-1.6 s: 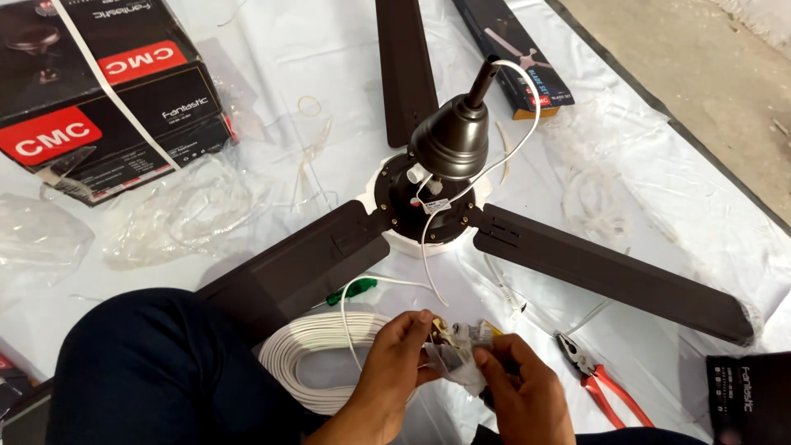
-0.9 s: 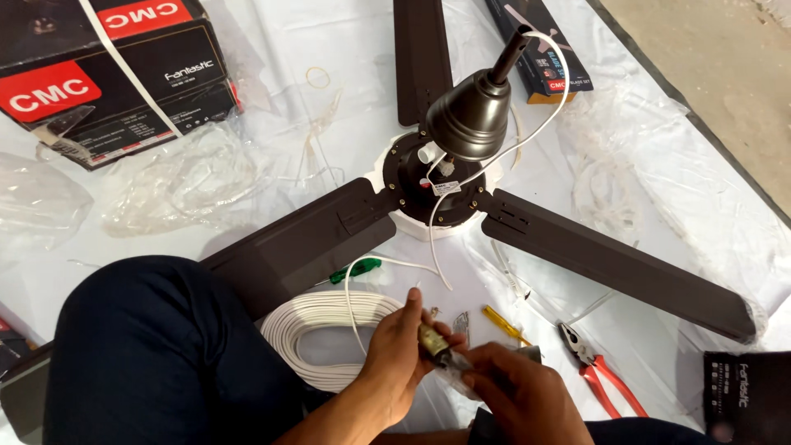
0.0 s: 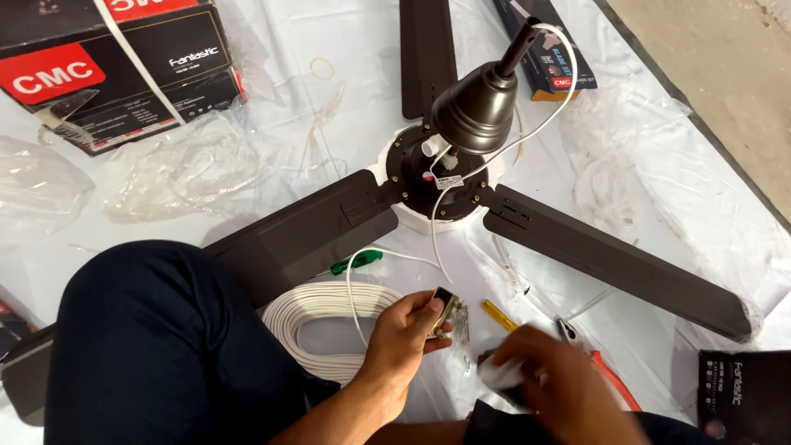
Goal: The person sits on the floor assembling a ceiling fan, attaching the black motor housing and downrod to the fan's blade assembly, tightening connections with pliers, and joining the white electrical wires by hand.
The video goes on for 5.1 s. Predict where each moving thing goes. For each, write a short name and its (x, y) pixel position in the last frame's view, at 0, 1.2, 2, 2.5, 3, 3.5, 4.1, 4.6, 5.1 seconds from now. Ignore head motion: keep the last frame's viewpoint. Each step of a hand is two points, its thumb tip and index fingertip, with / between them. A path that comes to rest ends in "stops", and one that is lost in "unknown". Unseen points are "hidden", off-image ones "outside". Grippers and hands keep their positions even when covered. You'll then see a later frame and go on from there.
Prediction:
metal shackle clamp with black rubber roller: (442, 311) (452, 272) (453, 283) (457, 285) (452, 286) (452, 286) (462, 275) (460, 276) (463, 282)
small clear plastic hardware bag: (501, 371) (581, 339) stops
left hand: (438, 301)/(443, 303) (452, 280)/(454, 268) (453, 279)/(457, 271) (461, 289)/(456, 285) (450, 296)/(447, 287) (453, 299)/(449, 292) (465, 288)/(460, 276) (465, 296)/(470, 269) (470, 287)/(465, 272)
right hand: (526, 373)/(501, 358) (473, 266)/(462, 268) (465, 282)/(457, 277) (470, 277)/(453, 269) (458, 285)/(450, 278) (456, 286)/(450, 279) (474, 273)/(464, 268) (492, 269)/(481, 264) (480, 280)/(472, 278)

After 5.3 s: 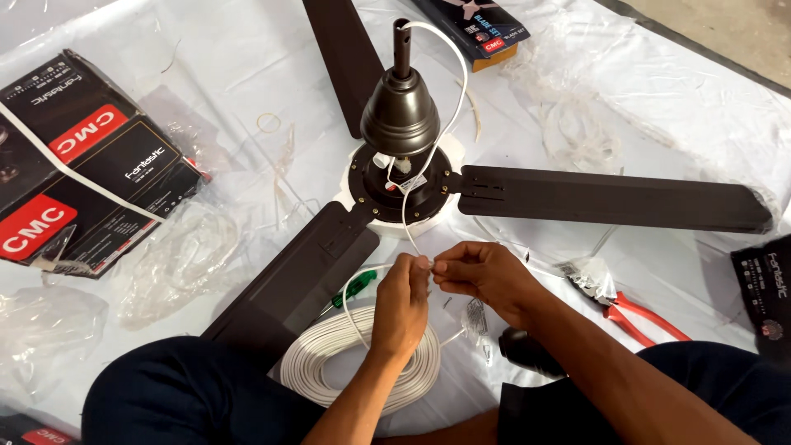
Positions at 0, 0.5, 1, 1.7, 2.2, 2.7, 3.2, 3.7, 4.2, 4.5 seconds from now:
left hand: (427, 262)/(426, 275) (429, 260)/(433, 286) (423, 254)/(427, 282) (419, 257)/(424, 284) (411, 254)/(419, 289) (421, 258)/(429, 272) (409, 253)/(411, 287) (426, 262)/(428, 270) (405, 258)/(418, 279) (428, 264)/(437, 263)
right hand: (443, 265)/(438, 268) (441, 266)/(439, 269) (439, 270)/(436, 274) (441, 257)/(439, 266) (435, 268)/(432, 271) (441, 259)/(432, 253) (432, 270)/(425, 268) (440, 262)/(434, 270) (440, 263)/(433, 265) (442, 258)/(442, 263)

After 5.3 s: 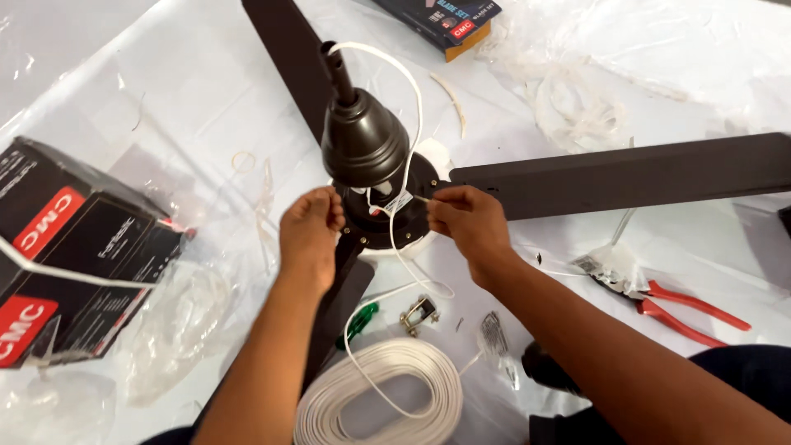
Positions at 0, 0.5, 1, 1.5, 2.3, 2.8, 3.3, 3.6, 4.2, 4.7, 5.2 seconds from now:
red-handled pliers: (658, 303) (658, 303) (658, 303) hidden hidden hidden hidden hidden hidden hidden (596, 241)
left hand: (324, 192)/(338, 193) (366, 173)/(369, 183) (360, 171)/(365, 180) (338, 174)/(344, 169) (328, 193)/(331, 163) (338, 204)/(333, 171) (277, 151)/(296, 139) (313, 174)/(309, 156) (299, 181)/(303, 156) (288, 169)/(286, 144) (219, 79)/(212, 75)
right hand: (431, 204)/(435, 201) (405, 169)/(407, 171) (393, 166)/(394, 162) (377, 167)/(380, 168) (331, 175)/(336, 180) (346, 170)/(345, 177) (362, 161)/(358, 166) (334, 163)/(330, 166) (320, 174)/(316, 166) (501, 267)/(504, 256) (578, 266)/(567, 237)

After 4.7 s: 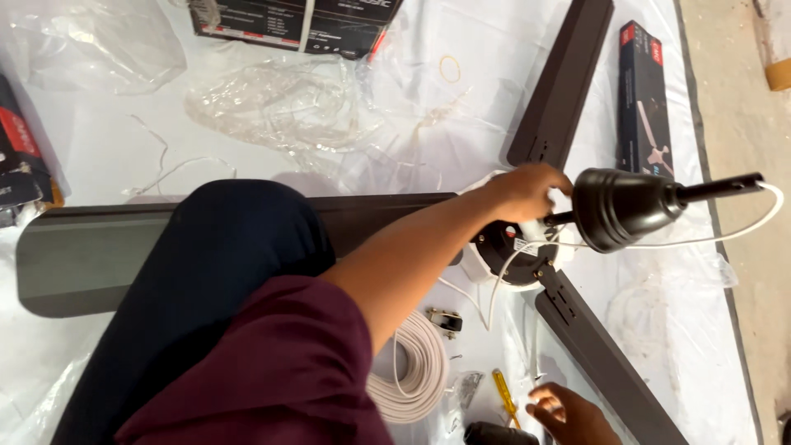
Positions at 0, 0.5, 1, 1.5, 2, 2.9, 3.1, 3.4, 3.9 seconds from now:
red-handled pliers: hidden (550, 441) (581, 440) (671, 382) (626, 342) (580, 329) (586, 326) (573, 340) (484, 391)
left hand: (548, 207)/(570, 196) (724, 202)/(701, 178) (714, 196)/(697, 169) (721, 217)/(704, 199) (738, 255)/(713, 242) (731, 256)/(713, 245) (732, 255)/(709, 244) (713, 247)/(681, 238) (490, 276)/(512, 270)
right hand: (533, 407)/(535, 400) outside/(553, 425) (572, 415)/(570, 409) (634, 373)/(620, 357) (574, 336)/(593, 305) (551, 333)/(573, 302) (551, 335)/(562, 300) (548, 362)/(572, 321) (474, 414)/(489, 366)

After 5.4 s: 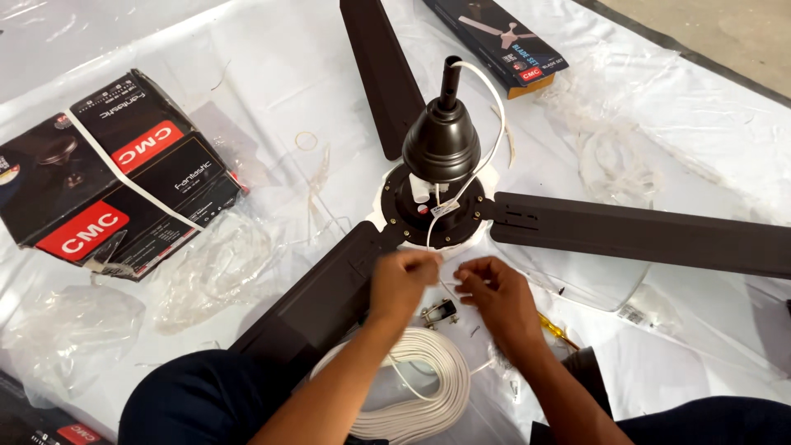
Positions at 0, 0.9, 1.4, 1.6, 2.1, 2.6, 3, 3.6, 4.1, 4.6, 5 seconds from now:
left hand: (434, 260)/(438, 256) (434, 153)/(430, 162) (436, 155)/(428, 164) (438, 158)/(426, 167) (440, 157)/(433, 161) (424, 154)/(423, 158) (398, 152)/(403, 148) (422, 156)/(424, 151) (425, 156)/(424, 153) stops
right hand: (463, 272)/(461, 273) (455, 167)/(450, 165) (456, 172)/(451, 162) (453, 174)/(449, 162) (452, 180)/(448, 166) (455, 181)/(449, 161) (453, 176)/(452, 157) stops

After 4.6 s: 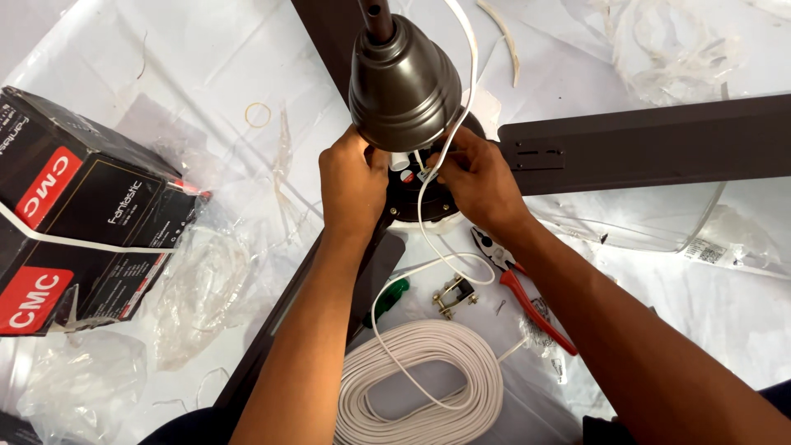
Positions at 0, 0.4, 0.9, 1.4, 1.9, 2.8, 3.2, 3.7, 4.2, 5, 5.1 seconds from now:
left hand: (387, 141)/(383, 135) (389, 139)/(383, 135) (392, 140)/(386, 136) (389, 139)/(387, 141) (389, 137)/(386, 134) (389, 136)/(386, 151) (387, 139)/(377, 133) (388, 147)/(375, 130) (390, 139)/(390, 132) (391, 143)/(382, 127) (388, 135)/(384, 124)

